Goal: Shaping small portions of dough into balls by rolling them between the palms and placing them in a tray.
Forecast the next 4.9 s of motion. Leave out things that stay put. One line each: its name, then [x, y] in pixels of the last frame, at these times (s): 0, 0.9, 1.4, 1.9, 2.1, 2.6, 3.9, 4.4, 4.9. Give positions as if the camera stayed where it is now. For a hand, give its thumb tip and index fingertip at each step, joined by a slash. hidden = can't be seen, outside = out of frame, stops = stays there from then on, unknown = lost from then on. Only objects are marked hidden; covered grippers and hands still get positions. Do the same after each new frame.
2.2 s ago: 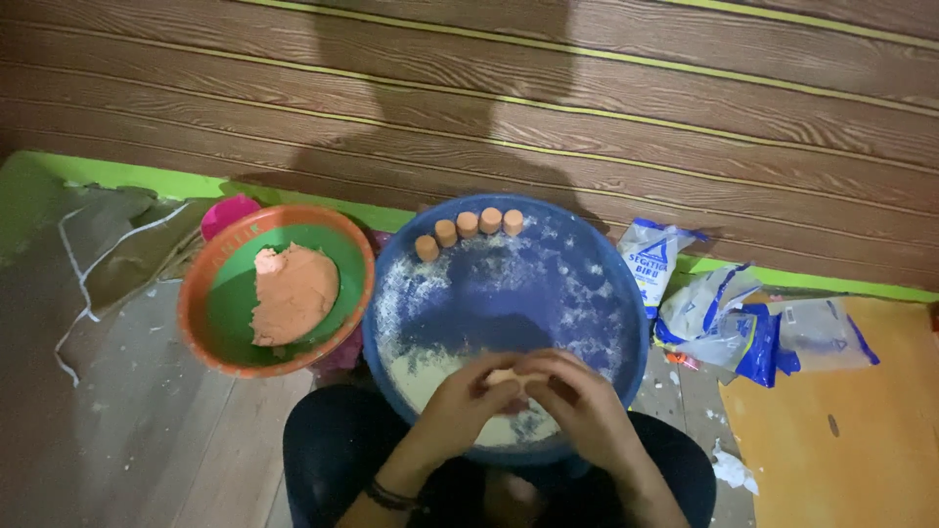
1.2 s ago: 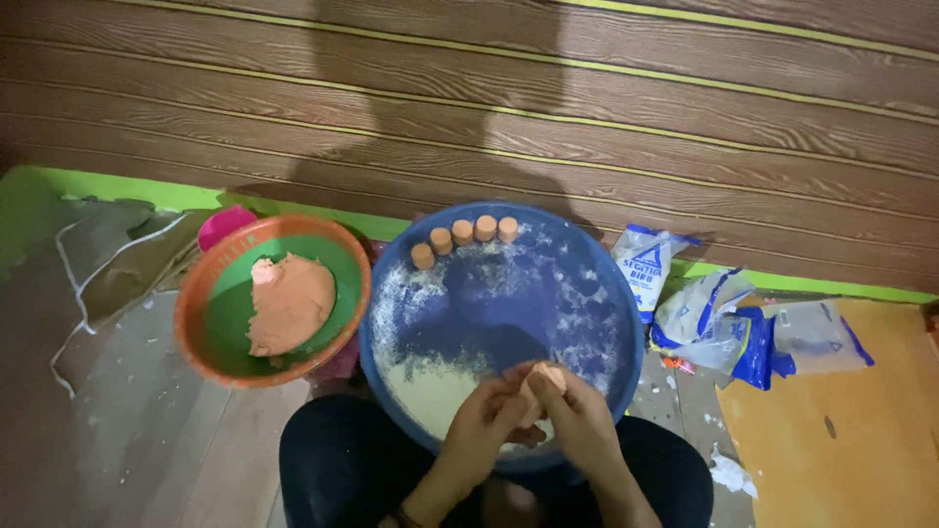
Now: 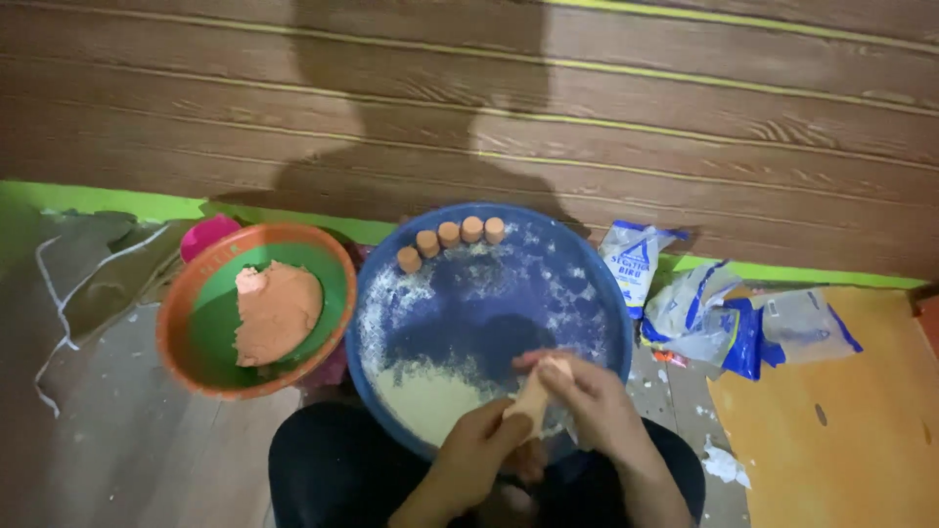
small piece of orange dough: [534, 396] [529, 382] [521, 387] [518, 387] [514, 375] [522, 372] [505, 373] [516, 384] [526, 380]
left hand: [519, 421]/[536, 426] [511, 401]/[530, 405] [525, 406]/[533, 401] [513, 398]/[519, 390] [516, 393]/[519, 370] [513, 386]/[521, 382] [475, 357]/[503, 385] [519, 389]/[530, 385] [517, 404]/[527, 390]
right hand: [545, 371]/[523, 373] [534, 368]/[532, 348] [524, 401]/[510, 351] [526, 366]/[498, 367] [516, 370]/[499, 360] [531, 367]/[505, 365] [513, 389]/[504, 337] [521, 380]/[497, 364] [535, 359]/[509, 354]

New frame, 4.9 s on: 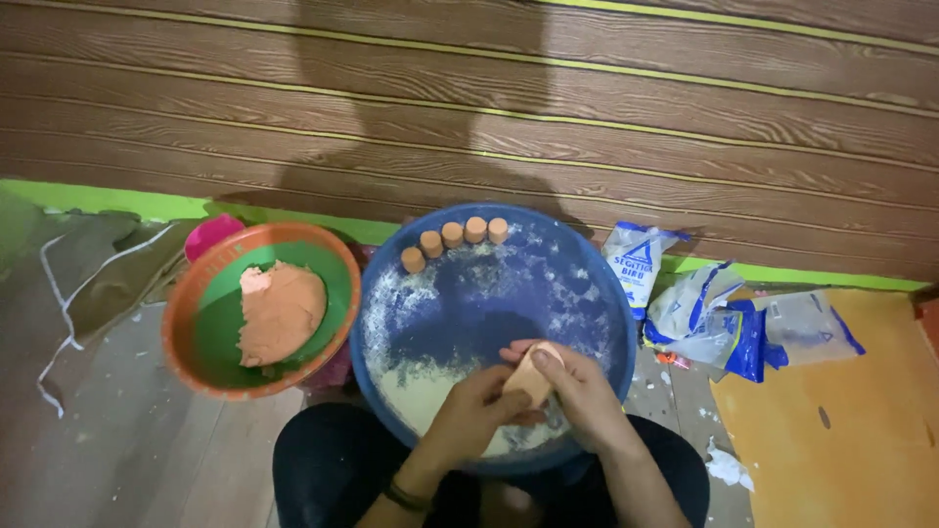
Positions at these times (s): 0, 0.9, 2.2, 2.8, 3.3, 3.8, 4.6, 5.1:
small piece of orange dough: [531, 377] [530, 369] [511, 367] [499, 399] hidden hidden hidden hidden
left hand: [522, 401]/[532, 388] [504, 383]/[505, 387] [487, 365]/[508, 382] [486, 354]/[509, 374] [443, 375]/[510, 353] [531, 395]/[534, 365] [544, 343]/[545, 356] [548, 397]/[555, 384]
right hand: [541, 356]/[515, 352] [544, 350]/[520, 342] [518, 385]/[514, 358] [495, 409]/[500, 361] [481, 430]/[479, 409] [509, 361]/[499, 322] [475, 293]/[488, 269] [482, 316]/[478, 309]

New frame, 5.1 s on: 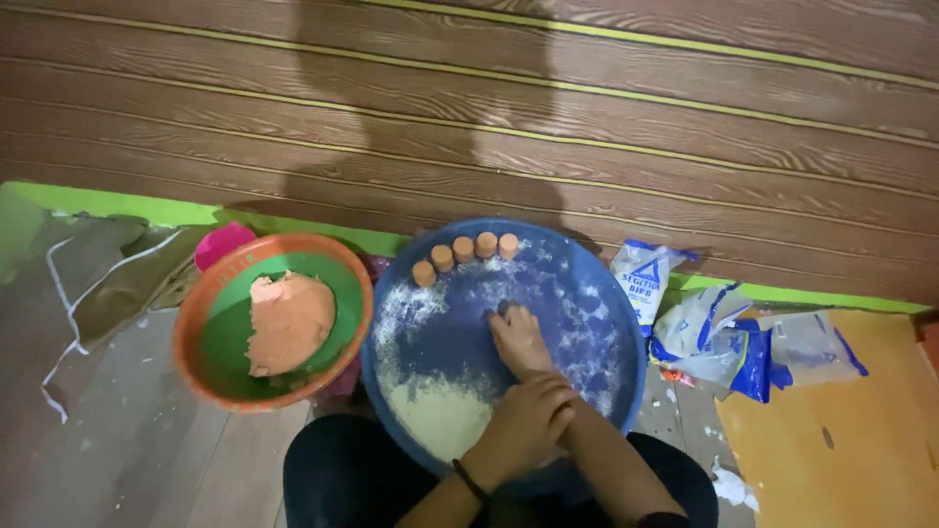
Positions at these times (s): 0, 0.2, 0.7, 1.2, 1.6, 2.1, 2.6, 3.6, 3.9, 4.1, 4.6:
left hand: [568, 409]/[574, 396] [583, 425]/[583, 418] [582, 415]/[576, 424] [566, 364]/[548, 385] [563, 382]/[561, 392] [573, 411]/[577, 404] [576, 385]/[577, 396] [582, 421]/[584, 414] [579, 419]/[585, 408] [575, 405]/[574, 400] [561, 366]/[561, 370]
right hand: [495, 327]/[491, 320] [500, 325]/[495, 300] [488, 346]/[507, 314] [484, 318]/[504, 285] [486, 324]/[491, 303] [492, 326]/[504, 328] [480, 323]/[500, 288] [509, 339]/[505, 321] [500, 340]/[512, 341] [494, 331]/[512, 324] [497, 310]/[515, 282]

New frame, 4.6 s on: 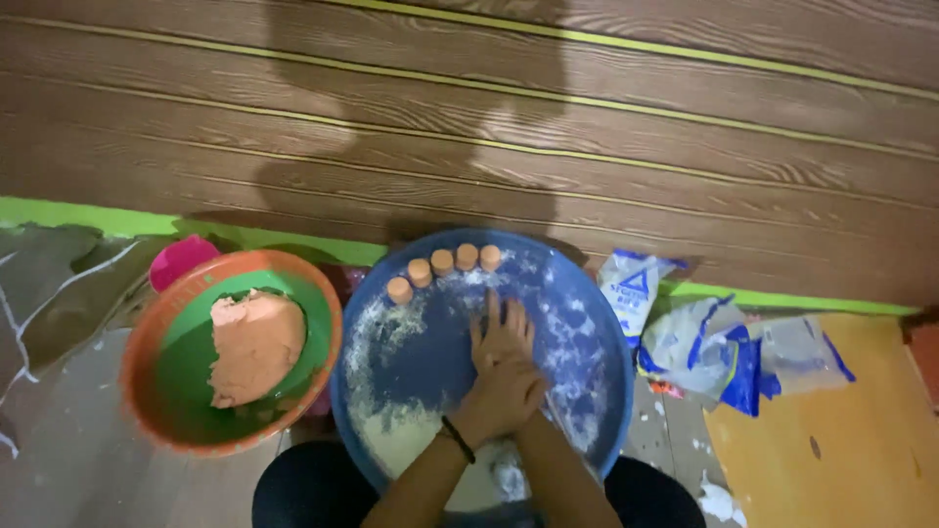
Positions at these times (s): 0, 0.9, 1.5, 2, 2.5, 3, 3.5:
left hand: [541, 385]/[541, 387] [494, 362]/[513, 378] [521, 395]/[546, 365] [494, 421]/[513, 406] [460, 413]/[505, 382] [447, 412]/[472, 422] [491, 391]/[490, 359]
right hand: [474, 320]/[492, 291] [521, 350]/[513, 331] [490, 453]/[492, 384] [516, 444]/[497, 410] [559, 452]/[528, 456] [469, 485]/[461, 445] [517, 456]/[500, 443]

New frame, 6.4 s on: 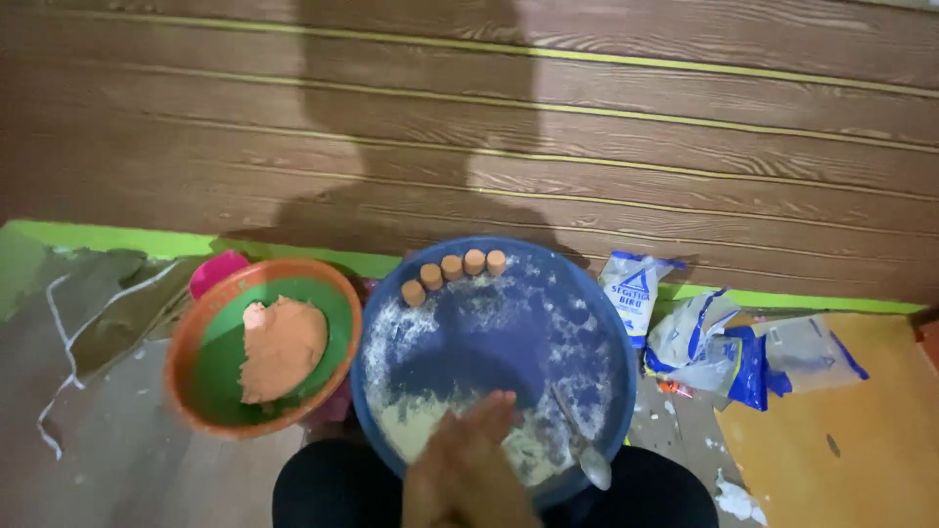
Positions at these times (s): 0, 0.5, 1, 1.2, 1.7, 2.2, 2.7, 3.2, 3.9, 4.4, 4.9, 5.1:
small piece of orange dough: hidden hidden hidden hidden [507, 424] [502, 437] [503, 432] [495, 436] [504, 445] [497, 433] [486, 436] [485, 438]
right hand: [455, 440]/[473, 415] [497, 418]/[496, 397] [510, 419]/[507, 358] [498, 427]/[504, 358] [506, 456]/[509, 402] [495, 474]/[489, 404] [504, 459]/[488, 410] [491, 466]/[481, 397] [489, 478]/[486, 408] [508, 457]/[488, 409] [494, 478]/[468, 421] [496, 472]/[470, 420]

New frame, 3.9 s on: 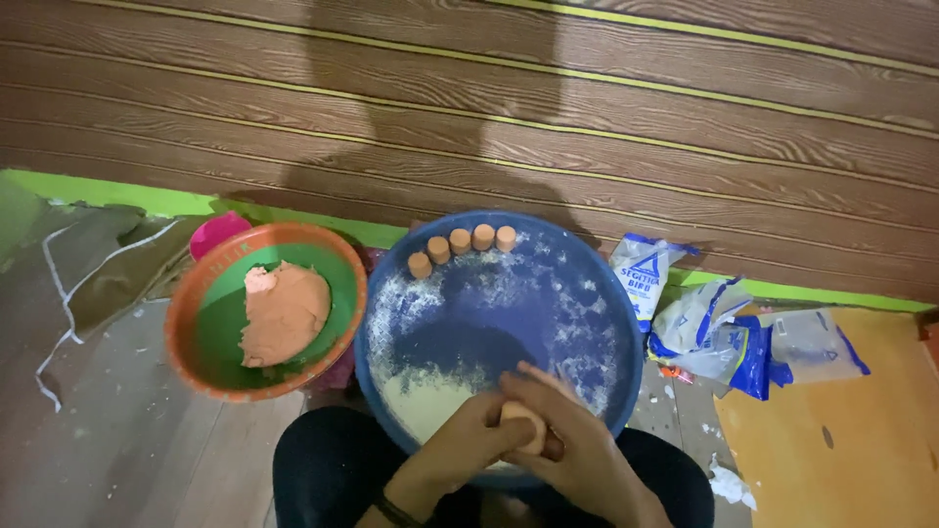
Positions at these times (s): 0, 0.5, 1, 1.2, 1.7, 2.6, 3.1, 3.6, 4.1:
small piece of orange dough: [522, 424] [516, 412] [504, 414] [503, 415] [502, 418] [514, 404] [508, 398] [504, 386] [512, 401]
left hand: [522, 430]/[541, 424] [527, 419]/[542, 411] [531, 422]/[537, 400] [536, 435]/[538, 405] [528, 420]/[537, 423] [529, 389]/[542, 394] [539, 414]/[548, 402] [533, 393]/[537, 405] [529, 394]/[537, 405]
right hand: [507, 456]/[506, 386] [527, 436]/[508, 387] [510, 455]/[486, 398] [512, 449]/[489, 398] [498, 462]/[489, 398] [512, 416]/[496, 378] [511, 426]/[495, 378] [507, 428]/[496, 367] [514, 432]/[494, 379]

